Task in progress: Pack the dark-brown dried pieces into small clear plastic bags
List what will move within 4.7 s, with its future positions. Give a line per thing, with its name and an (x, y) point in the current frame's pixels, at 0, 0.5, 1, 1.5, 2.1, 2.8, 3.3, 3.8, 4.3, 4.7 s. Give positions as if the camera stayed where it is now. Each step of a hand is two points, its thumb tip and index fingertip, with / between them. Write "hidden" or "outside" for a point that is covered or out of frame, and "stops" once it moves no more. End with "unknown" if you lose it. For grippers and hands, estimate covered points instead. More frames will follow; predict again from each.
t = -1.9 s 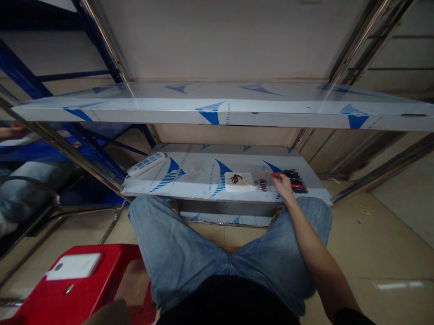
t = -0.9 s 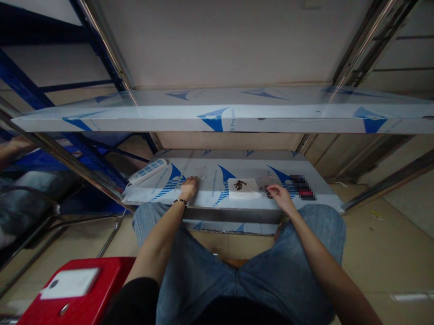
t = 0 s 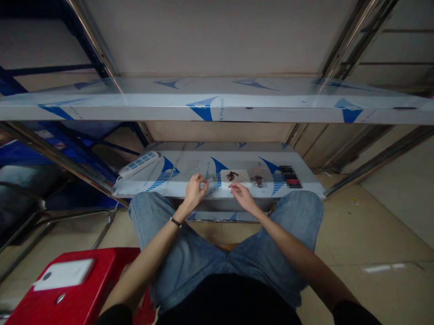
small clear plastic bag: (210, 185) (224, 201) (220, 199) (223, 198) (224, 199) (222, 202) (220, 205) (223, 216) (215, 205) (214, 209)
left hand: (207, 183)/(208, 185) (223, 199)/(227, 202) (220, 200)/(221, 197) (222, 202)/(221, 206) (222, 205)/(226, 191) (224, 203)/(229, 198) (220, 206)/(223, 204) (222, 213)/(225, 210) (215, 203)/(218, 201) (214, 206)/(217, 204)
right hand: (233, 190)/(229, 189) (223, 196)/(225, 199) (222, 199)/(224, 201) (224, 202)/(224, 195) (223, 196)/(224, 197) (224, 201)/(220, 203) (224, 206)/(218, 208) (223, 220)/(220, 221) (237, 182)/(232, 181) (240, 179)/(236, 175)

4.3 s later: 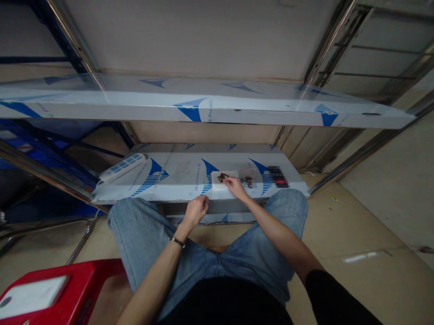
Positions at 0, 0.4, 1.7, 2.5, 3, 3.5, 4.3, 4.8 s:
dark-brown dried piece: hidden (227, 177) (211, 202) hidden hidden hidden hidden hidden
right hand: (227, 183)/(222, 182) (230, 180)/(227, 176) (211, 204)/(211, 204) (226, 182)/(223, 179) (222, 183)/(222, 182) (218, 182)/(218, 183) (222, 187)/(218, 188) (231, 179)/(229, 177)

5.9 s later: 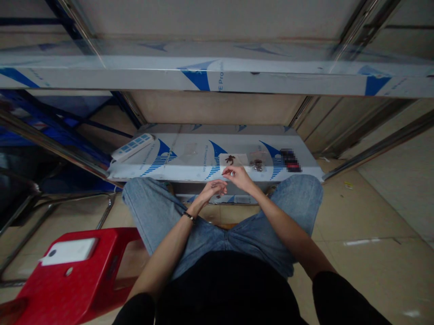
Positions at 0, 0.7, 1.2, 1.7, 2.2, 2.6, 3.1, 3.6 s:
dark-brown dried piece: hidden hidden hidden (230, 163) (220, 177) (217, 179) hidden hidden
left hand: (226, 186)/(227, 185) (225, 184)/(226, 186) (220, 178)/(222, 180) (221, 180)/(223, 182) (226, 185)/(225, 186) (227, 186)/(226, 186) (224, 183)/(225, 184) (223, 183)/(225, 184)
right hand: (224, 174)/(223, 174) (219, 179)/(218, 179) (237, 164)/(233, 160) (232, 166)/(230, 165) (221, 177)/(219, 176) (218, 179)/(217, 179) (238, 163)/(234, 159) (236, 165)/(233, 165)

